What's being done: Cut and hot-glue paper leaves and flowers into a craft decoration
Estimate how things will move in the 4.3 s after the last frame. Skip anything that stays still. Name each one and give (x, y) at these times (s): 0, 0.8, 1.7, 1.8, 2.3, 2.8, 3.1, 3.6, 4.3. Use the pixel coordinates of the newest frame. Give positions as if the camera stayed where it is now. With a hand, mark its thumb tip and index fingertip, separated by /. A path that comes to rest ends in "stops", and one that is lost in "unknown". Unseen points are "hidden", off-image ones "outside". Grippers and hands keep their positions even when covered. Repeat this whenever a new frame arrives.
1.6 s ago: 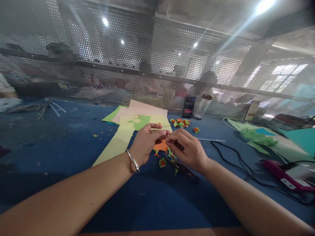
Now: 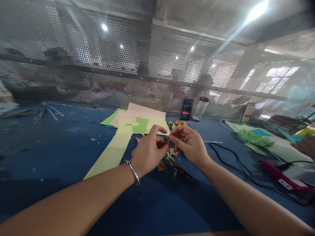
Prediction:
narrow pale yellow paper strip: (167, 138) (167, 138) (156, 133) (154, 132) (144, 124) (149, 130) (150, 129) (142, 123) (163, 143)
left hand: (170, 145)/(167, 135) (170, 144)/(169, 135) (165, 135)/(158, 132) (162, 132)/(157, 131) (151, 125)/(146, 123) (156, 130)/(151, 127) (156, 130)/(151, 127) (150, 123)/(145, 122) (171, 149)/(171, 145)
right hand: (168, 137)/(173, 136) (169, 137)/(172, 136) (174, 145)/(175, 144) (176, 150)/(175, 150) (180, 147)/(184, 150) (174, 161)/(180, 162) (168, 159)/(168, 159) (166, 147)/(168, 147) (174, 147)/(173, 146)

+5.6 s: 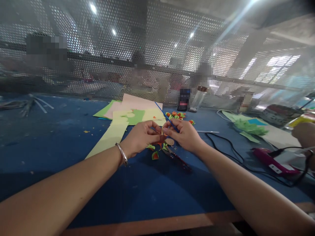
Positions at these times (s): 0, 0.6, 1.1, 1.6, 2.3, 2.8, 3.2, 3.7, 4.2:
left hand: (166, 137)/(161, 133) (164, 132)/(161, 132) (162, 130)/(162, 132) (161, 131)/(166, 131) (161, 131)/(165, 132) (163, 134)/(163, 136) (166, 137)/(164, 135) (168, 141)/(162, 133) (165, 140)/(158, 129)
right hand: (163, 130)/(164, 132) (165, 128)/(164, 131) (163, 129)/(162, 130) (163, 129)/(161, 130) (162, 129)/(159, 129) (161, 131)/(158, 131) (161, 131)/(158, 128) (161, 132)/(160, 131) (162, 130)/(161, 131)

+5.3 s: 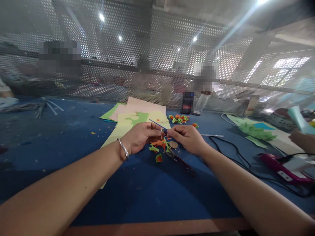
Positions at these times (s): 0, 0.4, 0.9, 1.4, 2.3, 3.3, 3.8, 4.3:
thin blue craft tool with metal tip: (163, 128) (164, 131) (165, 134) (166, 134) (167, 135) stops
narrow pale yellow paper strip: (162, 134) (161, 137) (161, 137) (160, 135) (155, 134) (159, 139) (159, 139) hidden
green star-shaped paper scrap: hidden hidden hidden hidden (185, 147) (187, 154) stops
right hand: (168, 131)/(170, 139) (167, 135)/(169, 142) (165, 137)/(170, 145) (169, 131)/(173, 142) (169, 140)/(173, 144) (168, 137)/(172, 146) (167, 139)/(168, 144) (168, 140)/(170, 144)

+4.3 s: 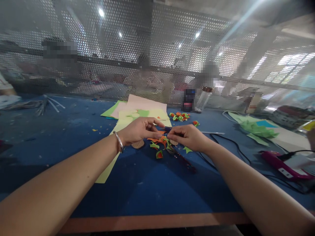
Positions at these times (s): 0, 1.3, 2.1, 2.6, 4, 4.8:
thin blue craft tool with metal tip: (166, 134) (165, 135) (164, 134) (165, 131) (175, 150) (175, 150)
left hand: (163, 136)/(164, 128) (162, 139)/(160, 132) (161, 135)/(160, 123) (163, 131)/(159, 122) (162, 132)/(161, 126) (166, 134)/(163, 130)
right hand: (168, 136)/(170, 141) (167, 137)/(169, 141) (167, 138)/(168, 141) (168, 134)/(170, 138) (169, 135)/(169, 137) (167, 135)/(164, 135)

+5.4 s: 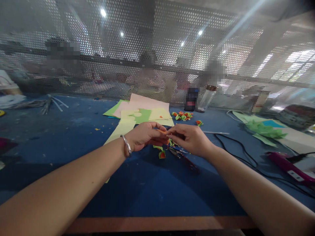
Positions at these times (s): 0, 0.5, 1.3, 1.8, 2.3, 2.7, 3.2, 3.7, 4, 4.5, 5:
thin blue craft tool with metal tip: (178, 150) (178, 150) (178, 150) (178, 150) (178, 150) (178, 150) (178, 150) (171, 143) (168, 140) (173, 135) (178, 123)
narrow pale yellow paper strip: (167, 134) (166, 134) (167, 132) (166, 132) (167, 131) (167, 133) (168, 133) (163, 128) (161, 125) (159, 122) (159, 121)
left hand: (169, 135)/(166, 131) (169, 138)/(166, 132) (169, 135)/(166, 129) (166, 133)/(165, 129) (167, 134)/(165, 130) (169, 136)/(167, 129) (170, 135)/(167, 128) (166, 132)/(162, 126) (161, 125)/(158, 122) (161, 123)/(158, 120) (158, 122)/(158, 119)
right hand: (171, 136)/(166, 136) (170, 137)/(166, 136) (171, 134)/(168, 133) (172, 135)/(168, 134) (172, 134)/(168, 133) (171, 135)/(168, 134) (171, 135)/(167, 135) (172, 146)/(171, 146) (174, 145)/(172, 144) (176, 135)/(169, 135) (179, 125)/(177, 121)

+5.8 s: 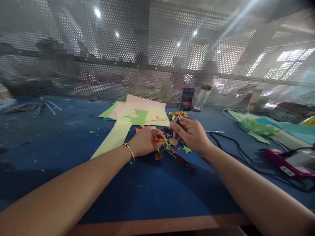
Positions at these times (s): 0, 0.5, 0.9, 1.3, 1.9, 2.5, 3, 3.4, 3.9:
thin blue craft tool with metal tip: (177, 121) (177, 121) (184, 119) (188, 119) (187, 121) (188, 120) (189, 121) (189, 121) (178, 117)
left hand: (160, 143)/(162, 140) (161, 141)/(164, 139) (159, 131)/(160, 128) (160, 129)/(161, 125) (161, 130)/(160, 125) (161, 131)/(162, 126) (161, 130)/(160, 126) (160, 128)/(159, 124) (162, 130)/(160, 124)
right hand: (171, 124)/(172, 133) (170, 125)/(171, 134) (177, 120)/(172, 127) (182, 119)/(175, 125) (180, 121)/(174, 129) (180, 120)/(174, 128) (181, 121)/(173, 128) (181, 121)/(174, 129) (175, 119)/(177, 130)

